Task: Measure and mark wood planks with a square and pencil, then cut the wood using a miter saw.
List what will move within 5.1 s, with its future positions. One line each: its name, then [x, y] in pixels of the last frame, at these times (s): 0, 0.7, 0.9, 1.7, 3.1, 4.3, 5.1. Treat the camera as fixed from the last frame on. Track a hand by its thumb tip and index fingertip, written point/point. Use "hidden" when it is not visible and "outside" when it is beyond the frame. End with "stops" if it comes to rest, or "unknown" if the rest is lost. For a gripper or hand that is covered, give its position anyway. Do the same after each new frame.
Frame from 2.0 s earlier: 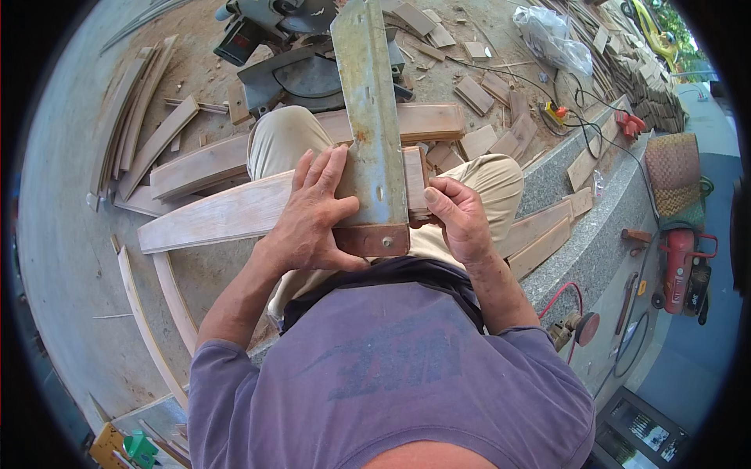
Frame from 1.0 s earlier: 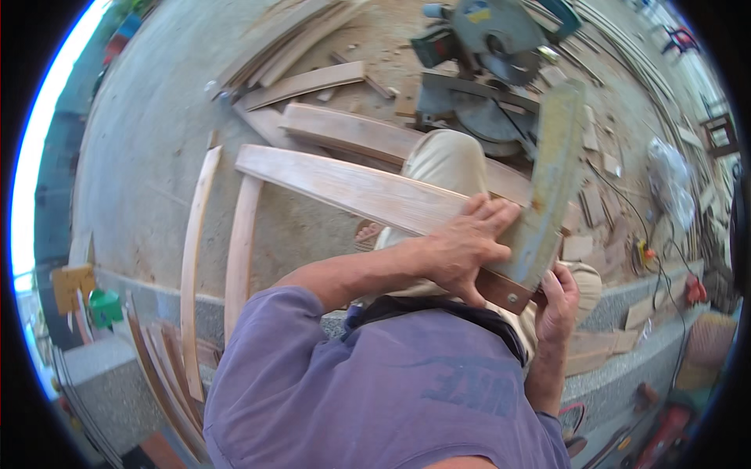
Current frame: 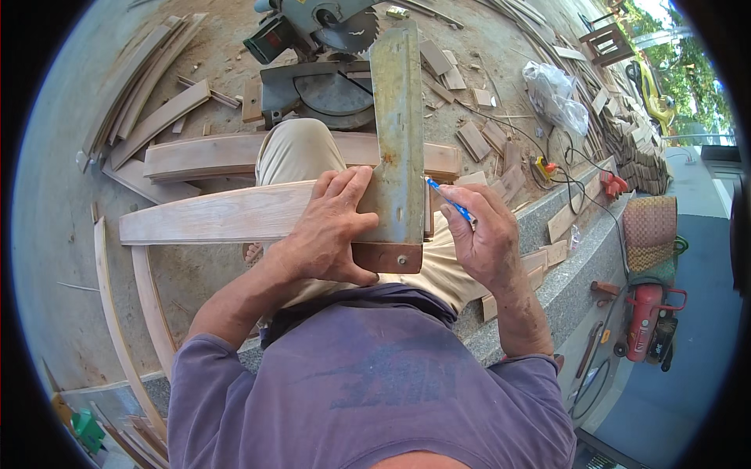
metal try square with wooden handle: [398, 164] [393, 167] [377, 166] [336, 197] [586, 221] [216, 88] [204, 125]
blue pencil: [451, 200] [466, 258] [463, 245] hidden hidden hidden hidden
pale wooden plank: [264, 213] [261, 218] [262, 216] [274, 214] [148, 273] [200, 379] [185, 389]
pale wooden plank with knots: [115, 328] [115, 328] [115, 328] [115, 328] [115, 328] [115, 328] [98, 414]
left hand: [368, 272]/[364, 227] [370, 268]/[362, 225] [354, 270]/[343, 238] [272, 280]/[252, 248] [312, 174]/[308, 154] [193, 350]/[174, 350] [168, 385]/[162, 388]
right hand: [445, 210]/[448, 190] [454, 265]/[450, 255] [455, 248]/[446, 242] [373, 274]/[365, 271] [564, 288]/[554, 273] [302, 133]/[286, 135] [268, 173]/[262, 165]

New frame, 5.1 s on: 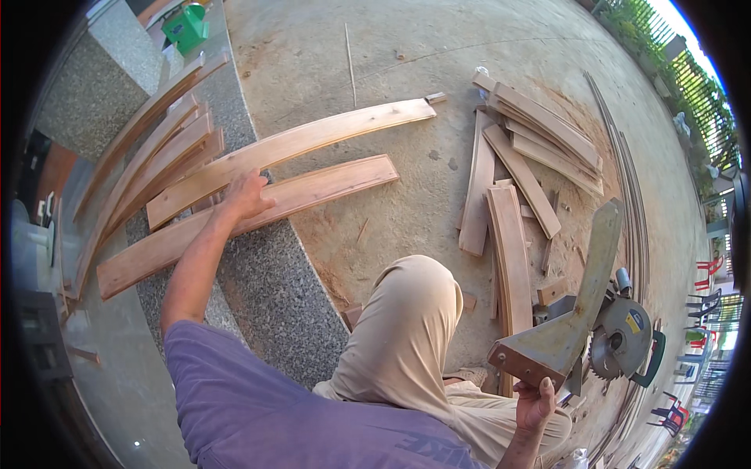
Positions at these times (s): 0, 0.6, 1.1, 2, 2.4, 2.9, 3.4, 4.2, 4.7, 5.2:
metal try square with wooden handle: [575, 317] [556, 320] [557, 324] [591, 401] [577, 444] [571, 412] [516, 238] [491, 242] [466, 226] [465, 225]
blue pencil: hidden hidden hidden hidden hidden hidden [511, 416] [521, 402] [526, 394] [537, 404]
pale wooden plank with knots: [287, 143] [324, 125] [325, 246] [458, 301] [483, 313] [527, 371] [527, 371] [519, 361] [516, 353] [524, 364]
left hand: [273, 206]/[264, 190] [289, 167]/[283, 137] [350, 205]/[338, 199] [437, 253]/[446, 254] [449, 269]/[452, 267] [482, 426]/[496, 407] [451, 319]/[464, 267] [437, 305]/[451, 266] [425, 290]/[432, 244] [417, 285]/[425, 241]
right hand: [549, 380]/[546, 365] [533, 378]/[533, 364] [537, 382]/[536, 367] [544, 448]/[546, 433] outside/[536, 460] [510, 450]/[517, 435] [490, 422]/[493, 411] [515, 387]/[509, 379] [518, 395]/[510, 387] [517, 398]/[530, 392]

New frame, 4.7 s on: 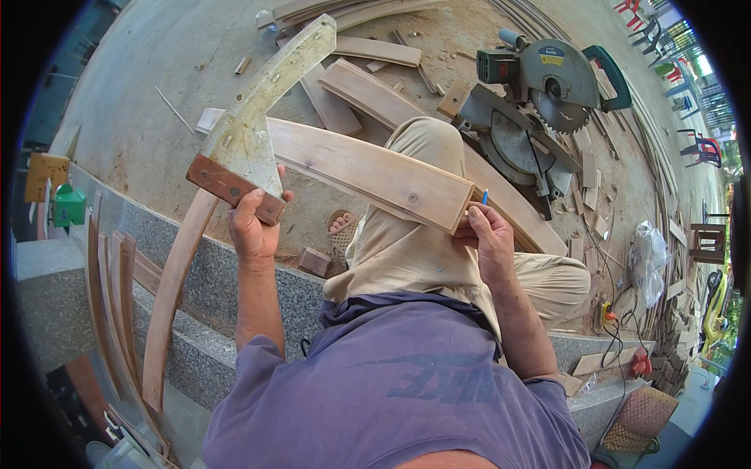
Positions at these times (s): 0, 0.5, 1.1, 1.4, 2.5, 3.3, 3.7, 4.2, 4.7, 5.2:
metal try square with wooden handle: [249, 123] [258, 122] [147, 131] [139, 55] [107, 131] [292, 152] [515, 295] [532, 261] [547, 239] [564, 255]
blue pencil: [485, 199] [508, 201] hidden hidden hidden [587, 219] [563, 341] [556, 325] [592, 308] [574, 310]
pale wooden plank with knots: [340, 162] [351, 162] [407, 63] outside hidden [454, 245] [497, 287] [513, 271] [551, 269] [546, 274]
left hand: [261, 191]/[249, 157] [259, 193]/[250, 161] [172, 188]/[153, 160] [162, 97]/[158, 75] [138, 187]/[120, 180] [283, 241]/[286, 215] [443, 311]/[439, 307] [466, 310]/[466, 283] [478, 305]/[489, 270] [501, 319]/[512, 286]
right hand: [474, 207]/[463, 206] [477, 211]/[486, 195] [623, 105]/[614, 92] unknown

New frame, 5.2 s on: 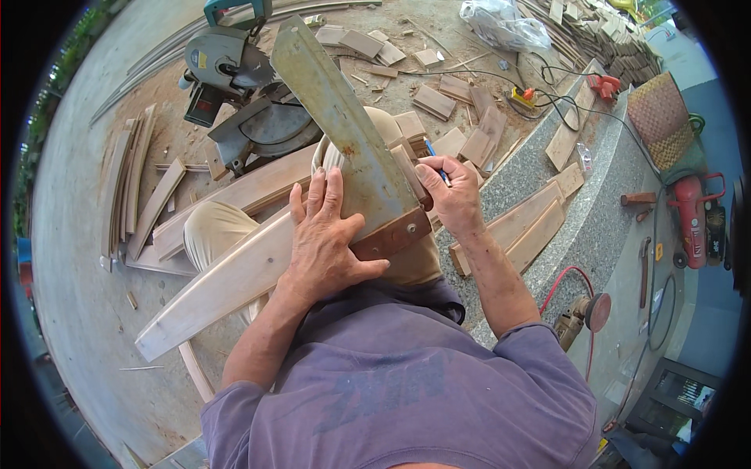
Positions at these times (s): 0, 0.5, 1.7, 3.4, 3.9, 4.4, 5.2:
metal try square with wooden handle: [358, 152] [360, 152] [364, 147] [334, 164] [332, 161] [331, 160] [475, 156]
pale wooden plank with knots: [276, 246] [283, 245] [273, 246] [256, 264] [253, 263] [248, 268] [293, 227]
left hand: [378, 263]/[353, 232] [381, 258]/[356, 226] [384, 254]/[361, 224] [352, 278]/[331, 253] [352, 278]/[331, 256] [355, 283]/[336, 265] [290, 287]/[253, 250]

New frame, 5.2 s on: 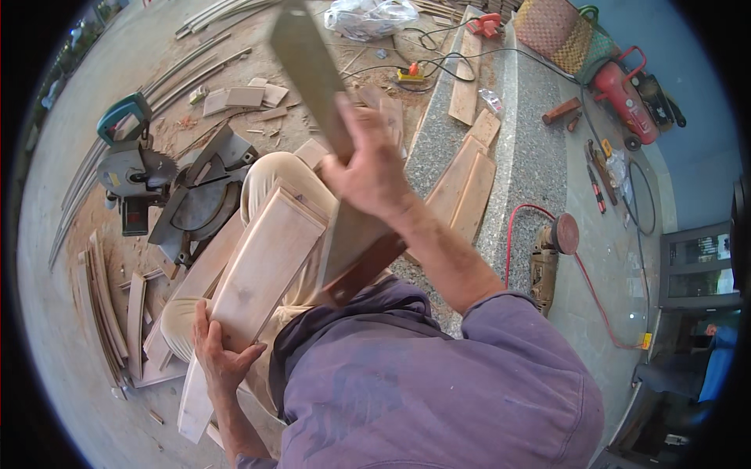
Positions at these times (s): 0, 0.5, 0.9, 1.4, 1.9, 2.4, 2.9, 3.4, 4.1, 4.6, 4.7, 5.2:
metal try square with wooden handle: [346, 164] [431, 180] [431, 191] [433, 204] stops
pale wooden plank with knots: [244, 293] [161, 319] [116, 344] [165, 321] [165, 279] [163, 279] [165, 274] [155, 259] [175, 231] hidden hidden hidden
miter saw with teal handle: [158, 182] [158, 182] [158, 182] [158, 182] [158, 182] [161, 177] [215, 164] stops
left hand: [265, 345]/[221, 327] [199, 379]/[149, 345] [143, 371]/[107, 345] [182, 336]/[159, 313] [175, 292]/[160, 270] [177, 281]/[157, 264] [167, 281]/[163, 278] [157, 265]/[154, 267] [154, 255]/[147, 248] [168, 225]/[160, 217] [181, 212]/[175, 204] [227, 187]/[221, 177]
right hand: [334, 164]/[351, 103] [430, 201]/[441, 171] [419, 180]/[436, 159] [266, 161]/[259, 142] [234, 189]/[222, 168] [268, 183]/[269, 169] [231, 192]/[227, 179] [200, 201]/[200, 193] [231, 178]/[234, 168] [381, 187]/[386, 182] [379, 196]/[386, 190] [361, 188]/[368, 176]

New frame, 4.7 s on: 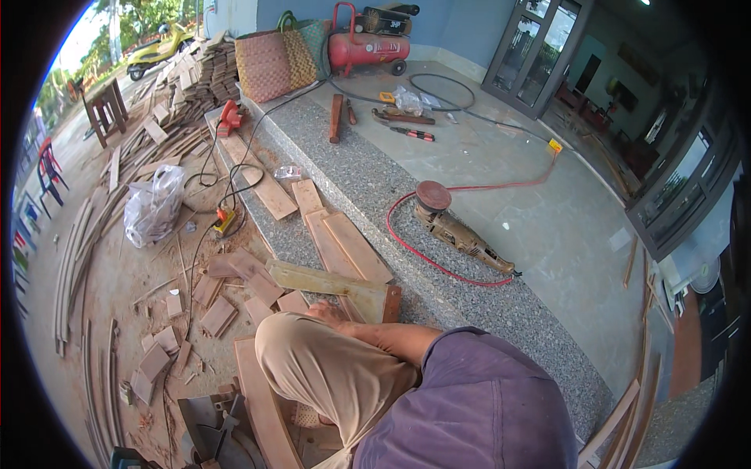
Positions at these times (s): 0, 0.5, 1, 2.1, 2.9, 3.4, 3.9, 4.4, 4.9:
miter saw with teal handle: [205, 443] [205, 443] [205, 443] [205, 443] [205, 443] [205, 443] [205, 443] outside outside
left hand: outside [229, 436]/[218, 434] [222, 428]/[211, 426] outside outside outside outside outside outside
right hand: [307, 323]/[305, 314] [291, 333]/[285, 321] [276, 280]/[276, 277] [249, 452]/[247, 447] outside outside outside outside/[119, 467] [106, 456]/[104, 449]

